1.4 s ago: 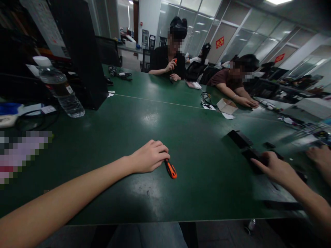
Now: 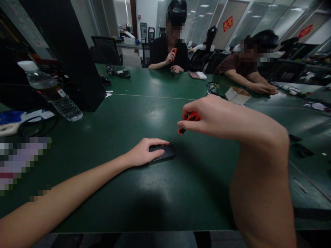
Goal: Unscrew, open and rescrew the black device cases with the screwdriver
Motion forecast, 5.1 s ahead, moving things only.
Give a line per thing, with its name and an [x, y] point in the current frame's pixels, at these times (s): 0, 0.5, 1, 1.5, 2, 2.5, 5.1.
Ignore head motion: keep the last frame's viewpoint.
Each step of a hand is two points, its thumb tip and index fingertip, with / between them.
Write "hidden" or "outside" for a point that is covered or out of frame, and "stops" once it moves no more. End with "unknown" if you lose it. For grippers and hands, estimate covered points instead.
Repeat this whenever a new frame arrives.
orange and black screwdriver: [184, 127] [180, 129] [170, 129] [170, 129] [173, 131] [173, 128] hidden
left hand: [164, 152]/[171, 145] [164, 151]/[171, 145] [164, 151]/[171, 144] [165, 155]/[170, 145] stops
right hand: [178, 124]/[184, 127] [176, 127]/[181, 130] [157, 123]/[170, 129] [165, 123]/[165, 122] [172, 130]/[160, 126] [168, 130]/[162, 121] [134, 159]/[129, 165]

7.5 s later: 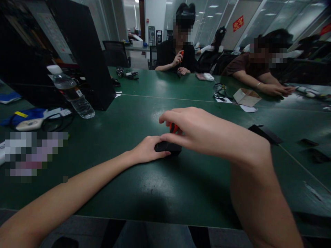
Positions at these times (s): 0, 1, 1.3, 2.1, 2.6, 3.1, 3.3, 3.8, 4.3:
orange and black screwdriver: [173, 130] [179, 137] [203, 145] [197, 146] [190, 148] [186, 146] [186, 143] [182, 142] [178, 140]
left hand: [171, 154]/[171, 144] [168, 153]/[170, 143] [166, 152]/[168, 143] [166, 151]/[167, 143] [167, 151]/[168, 142] [167, 148]/[165, 140] stops
right hand: [169, 134]/[163, 129] [177, 133]/[183, 138] [208, 135]/[214, 147] [194, 141]/[196, 149] [185, 142]/[189, 150] [181, 149]/[182, 150] [184, 147]/[183, 144] [181, 146]/[177, 144] [180, 144]/[173, 141]

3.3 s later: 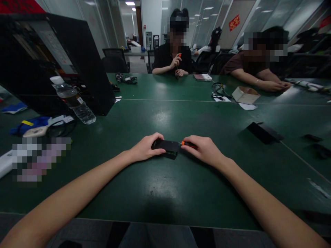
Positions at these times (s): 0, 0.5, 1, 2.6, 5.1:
orange and black screwdriver: [185, 143] [181, 143] [177, 141] [181, 144] [183, 145]
right hand: [182, 147]/[182, 145] [180, 146]/[176, 145] [178, 145]/[172, 142] [179, 146]/[175, 147] unknown

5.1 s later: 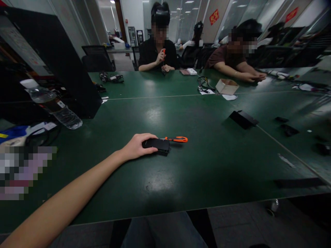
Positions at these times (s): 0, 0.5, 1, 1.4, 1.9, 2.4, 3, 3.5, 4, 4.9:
orange and black screwdriver: [173, 139] [173, 139] [173, 139] [172, 139] [170, 140] [168, 140] [169, 139] [167, 139] [175, 140] [156, 158]
black device case with green circuit board: [157, 147] [157, 148] [156, 149] [157, 150] [156, 150] [156, 150] [157, 150] [156, 149] [157, 151] [150, 163]
flat black case cover: [157, 143] [157, 144] [157, 145] [158, 145] [157, 145] [158, 145] [158, 144] [157, 144] [157, 143] [146, 129]
left hand: [157, 150]/[158, 140] [157, 150]/[158, 140] [158, 151]/[159, 141] [158, 153]/[159, 142] [158, 154]/[160, 141] [158, 154]/[158, 141] [158, 152]/[157, 141] [158, 152]/[157, 141] [158, 148]/[157, 139] [143, 123]/[150, 130]

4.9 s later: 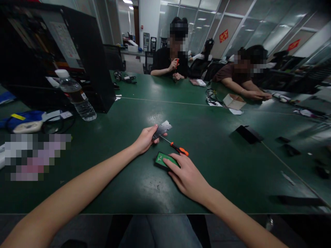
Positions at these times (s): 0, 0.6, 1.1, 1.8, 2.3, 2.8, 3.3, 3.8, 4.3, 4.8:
black device case with green circuit board: [167, 162] [271, 156] [273, 156] [273, 156] [270, 155] [271, 155] [267, 152] [269, 151] [268, 154] [274, 156]
flat black case cover: [162, 130] [177, 150] [180, 151] [285, 143] [290, 149] stops
left hand: [160, 123]/[164, 131] [177, 143]/[174, 150] [178, 153]/[175, 148] [177, 151]/[178, 148] [176, 150]/[177, 148] [175, 149]/[177, 148] [176, 149]/[177, 148] [176, 149]/[177, 149] [175, 149]/[177, 149] [169, 150]/[176, 150]
right hand: [173, 172]/[164, 161] [266, 158]/[266, 152] [207, 141]/[201, 143] [280, 147]/[283, 146] [274, 153]/[277, 151] [277, 154]/[274, 151] [276, 154]/[271, 151] [261, 136]/[260, 141] [269, 140]/[268, 143] [272, 141]/[271, 145]

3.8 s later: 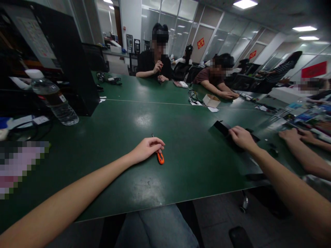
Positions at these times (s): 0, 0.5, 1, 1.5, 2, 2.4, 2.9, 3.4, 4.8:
orange and black screwdriver: [159, 155] [159, 155] [159, 155] [161, 152] [163, 141] [178, 117] [174, 115] [175, 114] [178, 118]
black device case: [222, 128] [222, 128] [222, 128] [204, 125] [166, 149] [161, 148] [159, 145] stops
left hand: [163, 146]/[164, 146] [162, 146]/[164, 146] [157, 147]/[164, 147] [159, 152]/[164, 151] [159, 144]/[163, 139] [163, 154]/[164, 143] [162, 148]/[162, 140] [162, 148]/[162, 140] [161, 149]/[159, 139]
right hand: [232, 129]/[231, 133] [237, 131]/[237, 134] [239, 132]/[239, 135] [203, 128]/[206, 125] [161, 147]/[162, 136] [172, 114]/[177, 116] [165, 117]/[171, 119] [165, 116]/[169, 117] [170, 122]/[169, 125]

